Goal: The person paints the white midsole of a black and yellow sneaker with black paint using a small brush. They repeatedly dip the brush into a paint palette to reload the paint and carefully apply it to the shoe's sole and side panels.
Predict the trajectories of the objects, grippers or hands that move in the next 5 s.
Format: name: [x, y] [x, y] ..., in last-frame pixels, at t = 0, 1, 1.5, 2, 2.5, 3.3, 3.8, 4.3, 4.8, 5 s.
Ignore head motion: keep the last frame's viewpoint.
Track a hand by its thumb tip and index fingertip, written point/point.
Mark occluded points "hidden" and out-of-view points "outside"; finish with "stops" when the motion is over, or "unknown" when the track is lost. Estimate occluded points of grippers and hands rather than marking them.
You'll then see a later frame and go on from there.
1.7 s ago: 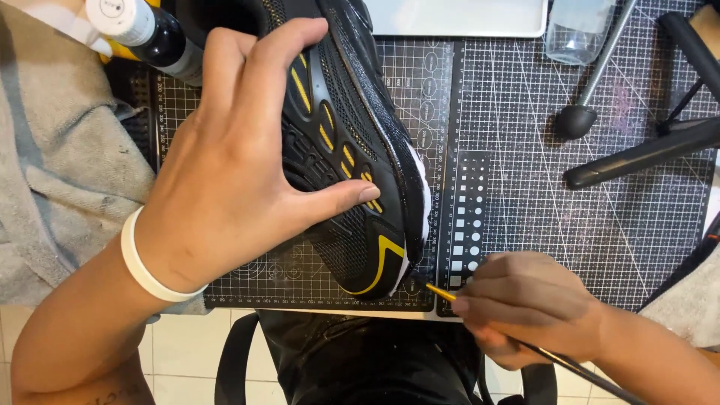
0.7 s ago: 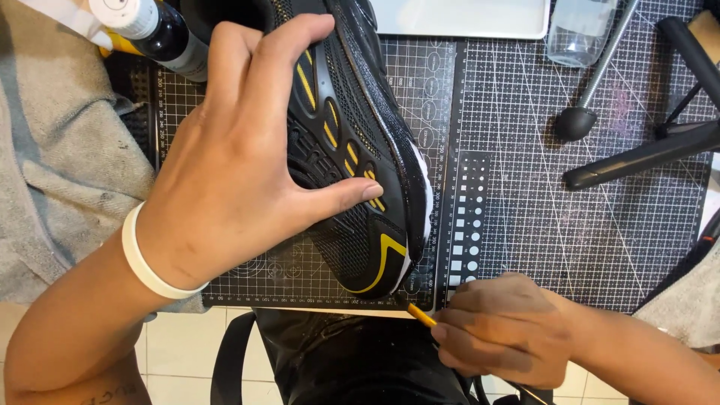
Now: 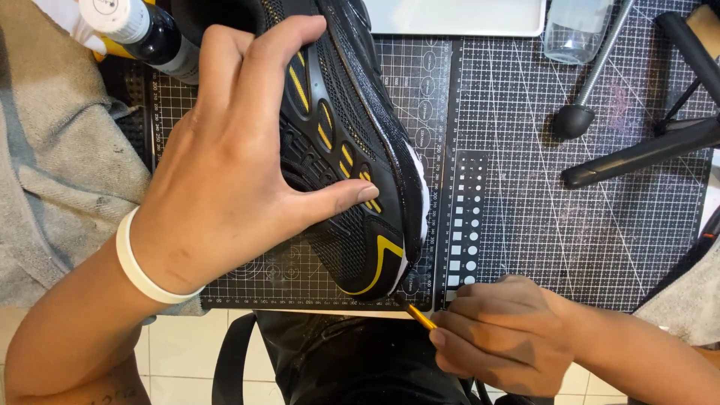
black and yellow sneaker: [334, 139] [335, 136] [342, 132] [341, 134] [344, 136] [357, 140] [363, 140] stops
small black paintbrush with gold ferrule: [478, 376] [486, 353] [499, 361] [524, 350] [537, 346] [567, 260] [564, 266] [559, 270] [561, 274] [561, 275]
left hand: [368, 198]/[314, 25] [370, 201]/[316, 22] [370, 196]/[324, 19] [371, 201]/[321, 23] [376, 197]/[323, 22] [393, 185]/[349, 40] stops
right hand: [436, 354]/[437, 338] [446, 338]/[452, 326] [444, 329]/[448, 325] [472, 319]/[455, 311] [485, 320]/[474, 313] [505, 237]/[491, 230] [490, 244]/[479, 236] [487, 254]/[476, 244] stops

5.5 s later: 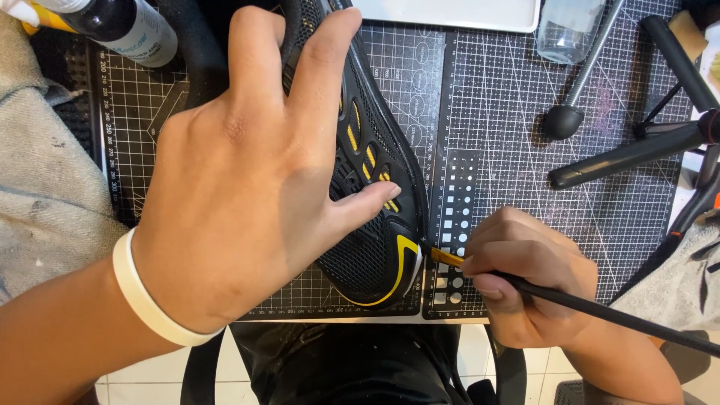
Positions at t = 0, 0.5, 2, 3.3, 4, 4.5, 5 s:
small black paintbrush with gold ferrule: [562, 298] [562, 306] [563, 309] [525, 366] [524, 359] [527, 361] [531, 356]
right hand: [484, 275]/[469, 264] [484, 283]/[468, 273] [484, 289]/[477, 295] [461, 347]/[456, 327] [476, 352]/[450, 331] [470, 347]/[454, 330] [466, 339]/[453, 326]

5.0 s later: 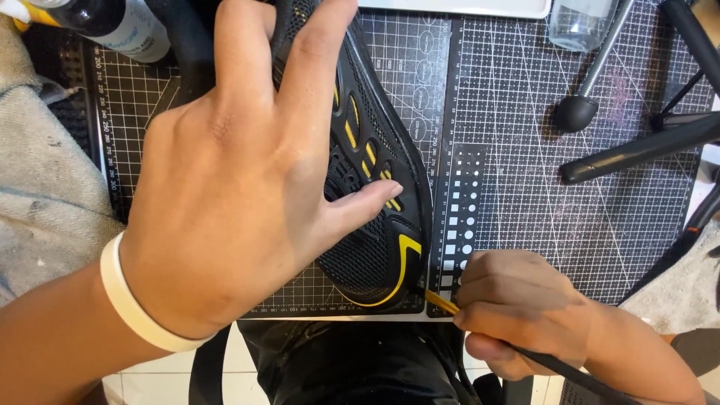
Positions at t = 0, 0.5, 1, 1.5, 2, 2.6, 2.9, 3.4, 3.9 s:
black and yellow sneaker: [349, 134] [348, 132] [344, 133] [344, 133] [336, 129] [303, 194] [286, 205] [267, 204] [293, 194]
small black paintbrush with gold ferrule: [540, 359] [538, 361] [521, 375] [526, 362] [570, 351] outside outside outside [555, 399]
left hand: [387, 191]/outside [386, 192]/outside [387, 192]/outside [386, 193]/outside [382, 187]/outside [295, 154]/[269, 76] [298, 184]/[295, 92] [291, 180]/[278, 91] [303, 184]/[289, 100]
right hand: [472, 340]/[459, 326] [466, 346]/[457, 330] [453, 347]/[466, 332] [457, 355]/[455, 321] [503, 347]/[517, 329] outside outside outside [491, 387]/[464, 351]

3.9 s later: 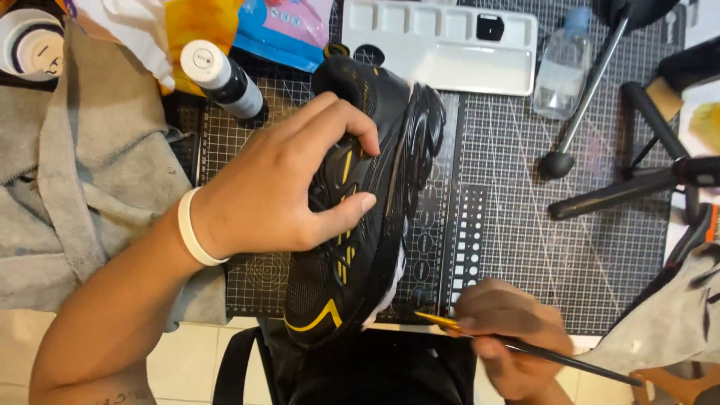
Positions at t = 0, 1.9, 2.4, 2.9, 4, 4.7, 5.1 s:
black and yellow sneaker: [362, 205] [361, 205] [359, 205] [369, 201] [384, 189] stops
small black paintbrush with gold ferrule: [526, 349] [427, 383] [405, 393] [525, 340] [553, 270] [557, 190] [570, 220]
left hand: [367, 200]/[366, 152] [365, 201]/[364, 155] [367, 200]/[366, 153] [373, 197]/[375, 154] [380, 188]/[382, 143] stops
right hand: [483, 339]/[466, 324] [427, 343]/[453, 350] [402, 376]/[412, 376] [468, 318]/[464, 328] [487, 246]/[471, 264] [494, 180]/[476, 190] [500, 196]/[482, 209]

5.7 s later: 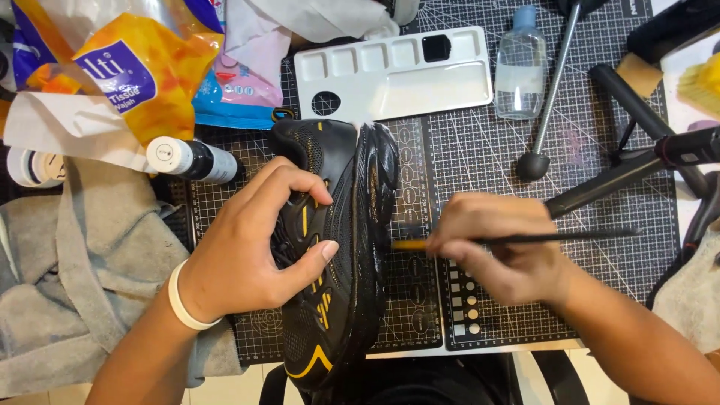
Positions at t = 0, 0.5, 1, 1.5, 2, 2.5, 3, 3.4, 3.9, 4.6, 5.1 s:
black and yellow sneaker: [333, 245] [333, 244] [326, 258] outside outside [443, 311] [459, 316] [462, 319] [459, 278] [419, 251] [378, 251]
small black paintbrush with gold ferrule: [509, 239] [511, 227] [581, 193] [703, 223] [583, 18] [539, 12] [578, 9] outside outside outside [600, 387]
left hand: [330, 242]/[323, 203] [330, 242]/[322, 200] [311, 174]/[286, 180] outside/[354, 245] outside [510, 364]/[485, 302] [535, 330]/[490, 268] [550, 298]/[487, 224] [556, 240]/[471, 164] [529, 231]/[455, 160] [518, 240]/[445, 162]
right hand: [448, 239]/[436, 250] [452, 211]/[439, 214] [538, 168]/[510, 162] [615, 179]/[609, 170] [555, 12]/[520, 41] [501, 9]/[488, 35] outside/[521, 18] outside [658, 382]/[624, 339] outside/[576, 381] [552, 392]/[557, 376]

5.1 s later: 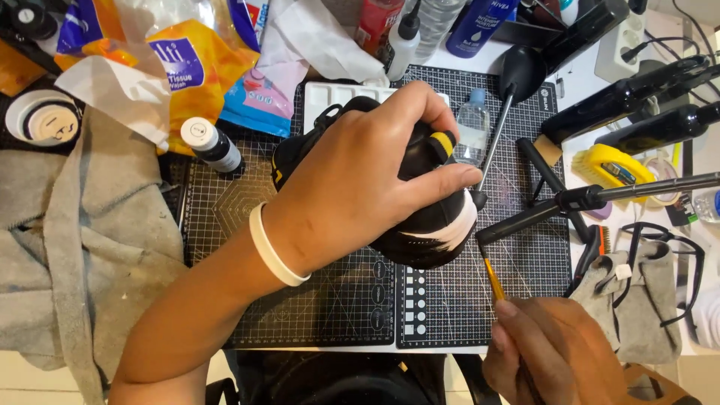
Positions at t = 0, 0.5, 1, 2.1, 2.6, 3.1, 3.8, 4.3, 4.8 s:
black and yellow sneaker: [394, 186] [391, 187] [382, 194] [376, 192] [378, 193] [375, 191] [375, 191] [380, 193] [402, 238]
small black paintbrush with gold ferrule: [512, 335] [500, 347] [451, 356] [461, 346] [444, 348] [437, 348] [414, 341] [419, 343] [563, 183]
left hand: [474, 179]/[441, 136] [475, 183]/[440, 141] [478, 194]/[445, 152] [476, 192]/[442, 148] [478, 193]/[445, 151] [474, 190]/[437, 144] [477, 184]/[435, 141] [477, 183]/[441, 139] [452, 267]/[436, 232]
right hand: [480, 344]/[484, 329] [474, 337]/[471, 313] [433, 352]/[439, 332] [438, 336]/[445, 319] [419, 341]/[429, 321] [419, 337]/[426, 320] [393, 323]/[399, 313] [411, 335]/[409, 306] [537, 162]/[526, 164]

